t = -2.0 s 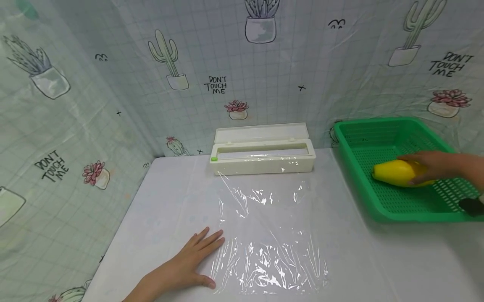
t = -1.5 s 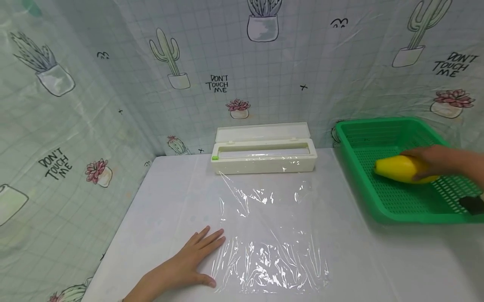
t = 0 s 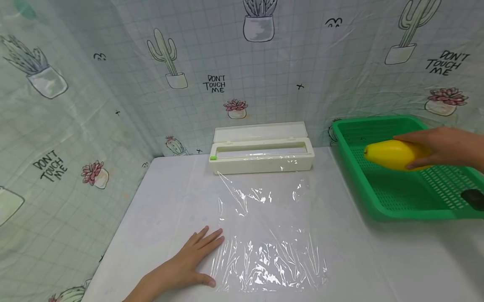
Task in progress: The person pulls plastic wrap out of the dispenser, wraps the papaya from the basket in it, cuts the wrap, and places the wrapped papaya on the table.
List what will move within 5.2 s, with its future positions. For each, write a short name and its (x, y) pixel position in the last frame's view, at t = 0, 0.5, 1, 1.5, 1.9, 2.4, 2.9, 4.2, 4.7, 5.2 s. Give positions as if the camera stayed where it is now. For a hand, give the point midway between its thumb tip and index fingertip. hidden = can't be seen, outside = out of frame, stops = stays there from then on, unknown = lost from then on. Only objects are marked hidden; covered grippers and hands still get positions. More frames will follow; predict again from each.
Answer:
yellow papaya: (396, 155) (393, 157) (383, 163) (364, 171) (344, 185) (316, 200) (294, 213) (264, 234) stops
left hand: (220, 261) (220, 262) (220, 262) (220, 262) (220, 263) (220, 263) (220, 263) (220, 255) (209, 252) (207, 246)
right hand: (402, 154) (398, 157) (389, 164) (369, 174) (348, 187) (319, 202) (295, 213) (263, 233) (304, 271) (314, 264)

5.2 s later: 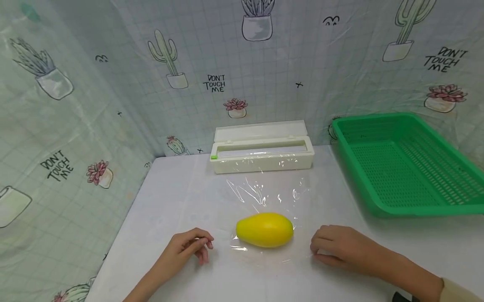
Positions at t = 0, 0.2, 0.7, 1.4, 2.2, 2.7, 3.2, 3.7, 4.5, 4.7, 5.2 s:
yellow papaya: (265, 230) (265, 230) (264, 226) (262, 213) (262, 207) (264, 209) (262, 205) (263, 194) (261, 183) (261, 179) (262, 174)
clear plastic wrap sheet: (264, 218) (264, 215) (263, 208) (262, 201) (262, 197) (264, 196) (262, 194) (263, 188) (261, 181) (261, 177) (262, 173)
left hand: (207, 243) (207, 241) (213, 229) (220, 216) (224, 196) (264, 215) (258, 201) (260, 202) (254, 186) (255, 191) (257, 186)
right hand: (312, 260) (313, 249) (309, 221) (300, 212) (285, 205) (289, 201) (271, 208) (270, 191) (266, 185) (266, 181) (265, 179)

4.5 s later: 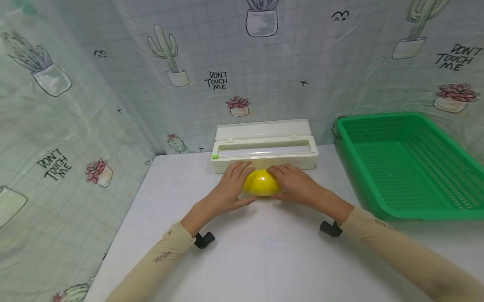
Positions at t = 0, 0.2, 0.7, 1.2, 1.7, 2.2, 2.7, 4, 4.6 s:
yellow papaya: (262, 183) (263, 179) (264, 173) (262, 174) stops
clear plastic wrap sheet: (262, 180) (263, 177) (264, 172) (260, 174) (261, 174) (260, 176) (258, 176) (282, 173) (282, 173)
left hand: (255, 186) (257, 191) (258, 186) (218, 157) stops
right hand: (268, 185) (268, 181) (267, 179) (266, 178) (266, 178) (262, 176) (251, 171) (213, 154) (211, 157)

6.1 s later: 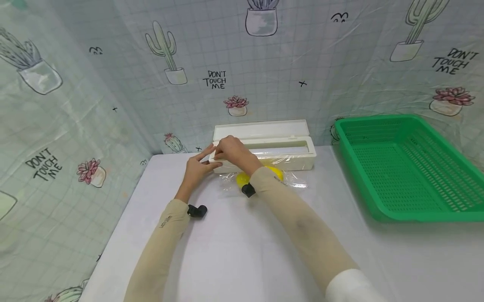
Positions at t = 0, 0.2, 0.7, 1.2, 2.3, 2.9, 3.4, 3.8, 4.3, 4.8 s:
right hand: (213, 159) (214, 159) (217, 158) (220, 158) (240, 157) (250, 157) (256, 157) stops

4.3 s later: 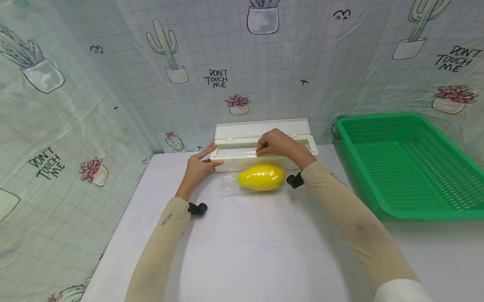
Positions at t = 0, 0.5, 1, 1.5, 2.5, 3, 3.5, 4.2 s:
left hand: (218, 153) (217, 153) (217, 153) (216, 153) (218, 154) (221, 154) (235, 180) (248, 192)
right hand: (257, 156) (260, 156) (302, 153) unknown

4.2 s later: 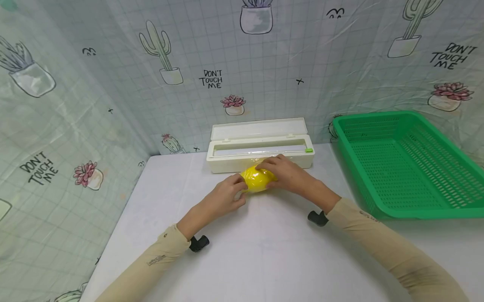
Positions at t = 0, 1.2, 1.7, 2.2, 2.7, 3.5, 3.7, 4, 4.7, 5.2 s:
clear plastic wrap sheet: (255, 179) (258, 182) (264, 182) (264, 183) (261, 181) (256, 180) (257, 178) (260, 179) (264, 184) (264, 184)
left hand: (244, 193) (251, 181) (252, 187) (252, 188) (254, 185) (257, 180) (256, 181) (256, 184) (256, 192) (255, 193)
right hand: (261, 179) (268, 177) (294, 167) (296, 165) (274, 173) (262, 186) (274, 178) (283, 167) (275, 174) (275, 174)

